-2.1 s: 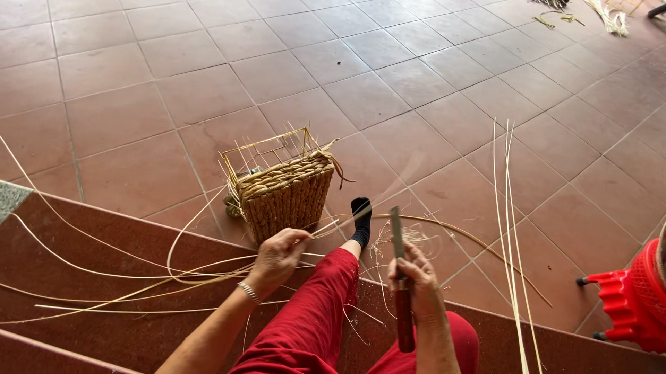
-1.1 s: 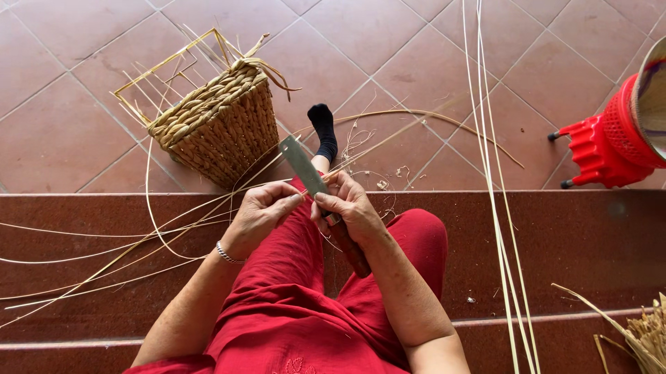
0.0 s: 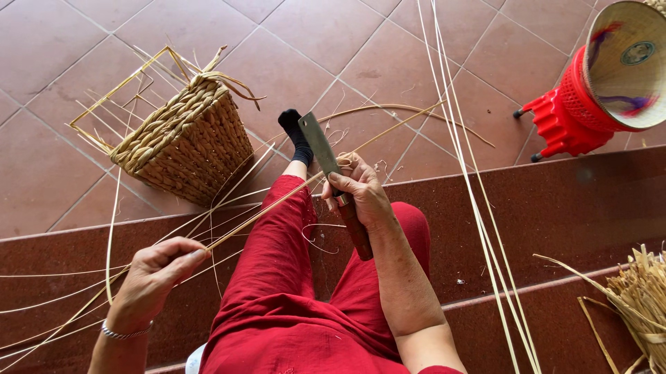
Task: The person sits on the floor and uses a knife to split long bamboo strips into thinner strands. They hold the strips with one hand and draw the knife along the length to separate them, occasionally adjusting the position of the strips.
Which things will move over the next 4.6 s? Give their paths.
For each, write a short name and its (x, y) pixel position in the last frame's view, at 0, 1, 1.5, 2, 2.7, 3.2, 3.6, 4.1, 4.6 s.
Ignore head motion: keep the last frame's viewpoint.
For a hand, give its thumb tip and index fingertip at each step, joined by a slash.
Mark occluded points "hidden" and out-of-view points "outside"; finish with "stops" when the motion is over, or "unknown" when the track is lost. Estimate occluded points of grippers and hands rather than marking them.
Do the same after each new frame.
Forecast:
wooden-handled knife: (337, 187) (390, 169) (317, 203) (322, 200) (378, 174) (414, 163) (305, 215) (304, 213) (316, 201)
long thin bamboo strip: (260, 213) (177, 226) (259, 203) (263, 197) (242, 208) (236, 224) (233, 231) (225, 244) (214, 260)
left hand: (197, 256)/(205, 249) (104, 278)/(113, 275) (252, 209)/(255, 209) (244, 187)/(248, 188) (190, 185)/(174, 169) (233, 226)/(238, 222) (268, 212)/(273, 207) (259, 229)/(265, 223) (207, 270)/(213, 264)
right hand: (332, 173)/(334, 166) (393, 146)/(389, 143) (311, 196)/(302, 170) (314, 189)/(309, 172) (382, 155)/(373, 138) (427, 130)/(417, 119) (299, 204)/(289, 186) (297, 202)/(296, 191) (311, 188)/(311, 179)

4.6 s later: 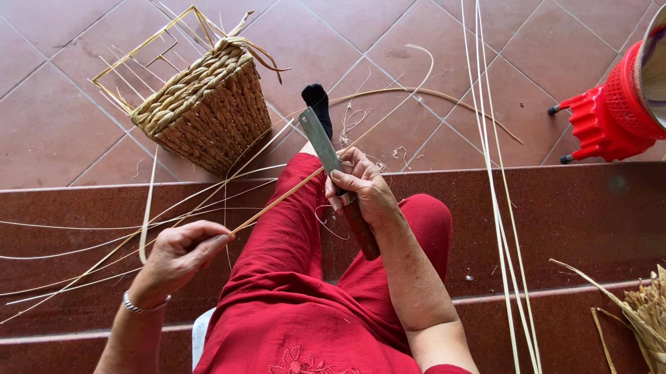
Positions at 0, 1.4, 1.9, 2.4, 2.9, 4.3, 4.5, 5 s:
wooden-handled knife: (339, 184) (305, 200) (321, 188) (343, 177) (302, 202) (309, 192) (356, 170) (347, 161)
long thin bamboo strip: (231, 233) (231, 207) (210, 227) (154, 251) (105, 242) (121, 188) (118, 216) outside
left hand: (222, 242)/(229, 236) (280, 200)/(279, 187) (253, 211)/(258, 203) (201, 237)/(207, 230) (269, 214)/(274, 206) (240, 214)/(244, 202) (184, 225)/(182, 221) outside
right hand: (335, 170)/(336, 161) (301, 189)/(302, 178) (318, 176)/(322, 164) (337, 165)/(343, 154) (299, 190)/(302, 178) (304, 180)/(292, 164) (349, 150)/(338, 139) (352, 144)/(337, 138)

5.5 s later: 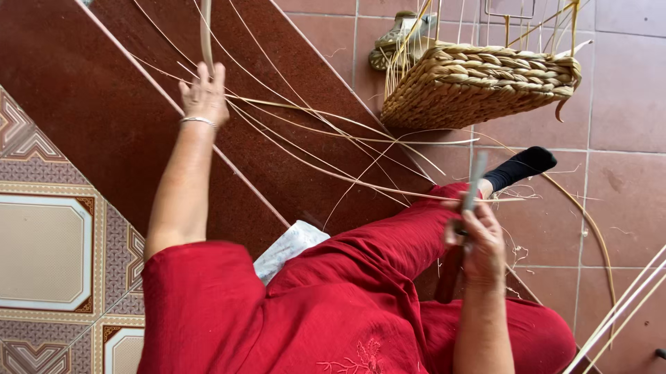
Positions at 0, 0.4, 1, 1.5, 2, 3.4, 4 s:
wooden-handled knife: (464, 224) (427, 226) (490, 255) (469, 253) (501, 259) (488, 266) (504, 268)
long thin bamboo strip: (210, 73) (279, 144) (298, 141) (308, 126) stops
long tan bamboo strip: (437, 130) (437, 130) (437, 130) (440, 127) (508, 221) (542, 249) (537, 248)
left hand: (212, 98)/(221, 71) (359, 188)/(362, 184) (363, 200)/(361, 195) (371, 167)/(371, 166) (401, 200)/(405, 198) (418, 235)/(423, 236) (345, 201)/(354, 202)
right hand: (470, 212)/(462, 196) (428, 211)/(420, 198) (498, 237)/(495, 215) (480, 237)/(476, 216) (522, 246)/(510, 207) (497, 256)/(499, 244) (520, 257)/(522, 244)

